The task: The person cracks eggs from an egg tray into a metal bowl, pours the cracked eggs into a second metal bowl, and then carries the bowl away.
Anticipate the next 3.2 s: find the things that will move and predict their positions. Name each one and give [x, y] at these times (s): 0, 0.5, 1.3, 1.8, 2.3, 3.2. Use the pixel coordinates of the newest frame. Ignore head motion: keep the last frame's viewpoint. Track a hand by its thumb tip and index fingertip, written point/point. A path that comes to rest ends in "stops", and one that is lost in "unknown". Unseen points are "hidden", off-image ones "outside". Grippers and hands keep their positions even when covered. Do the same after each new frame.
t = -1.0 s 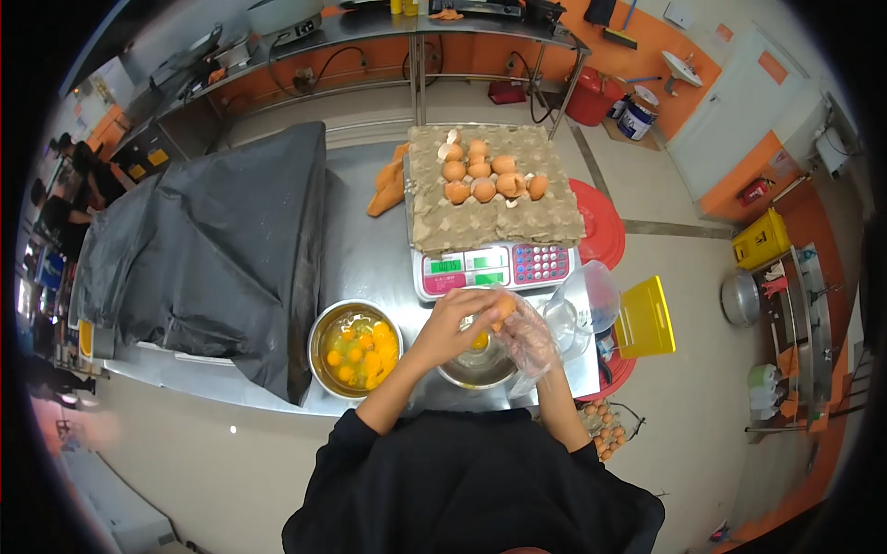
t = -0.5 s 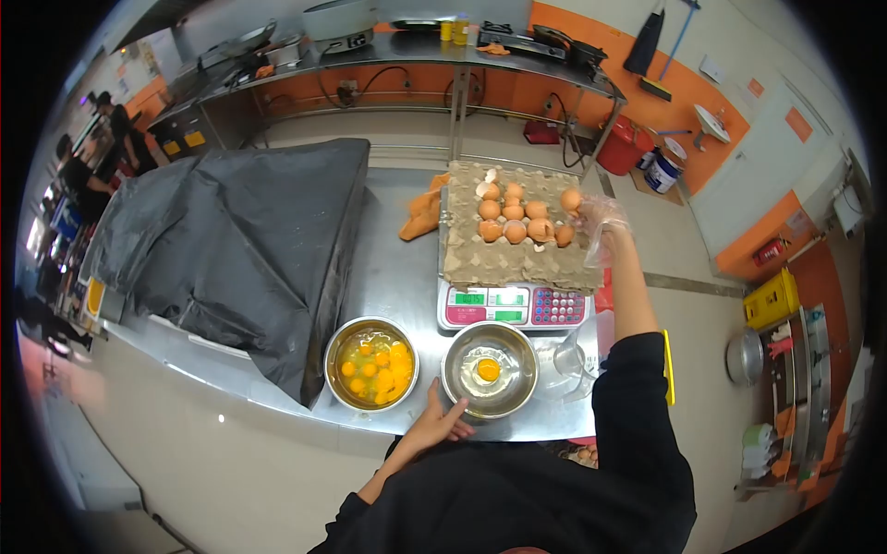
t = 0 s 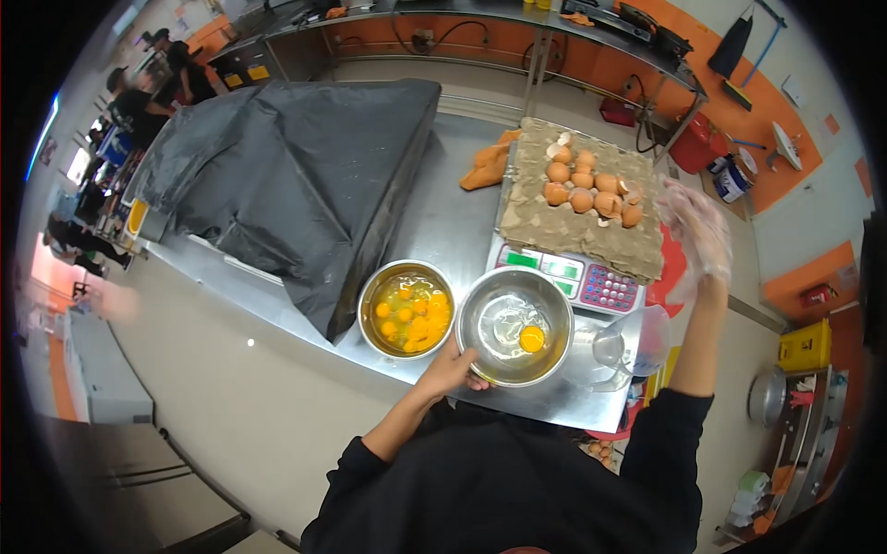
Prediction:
shiny steel mixing bowl: [514, 327] [389, 280] [373, 304] [383, 289] [448, 333] [565, 469]
metal bowl of many egg yolks: [406, 309] [406, 309] [402, 330] [444, 354] [523, 477] outside
left hand: [474, 351]/[469, 324] [351, 319]/[328, 266] [348, 302]/[352, 301] [363, 303]/[342, 255] [430, 341]/[422, 319] [603, 503]/[589, 485]
right hand: [673, 191]/[667, 182] [486, 314]/[481, 332] [440, 326]/[441, 335] [474, 383]/[471, 388] [524, 498]/[521, 497] outside

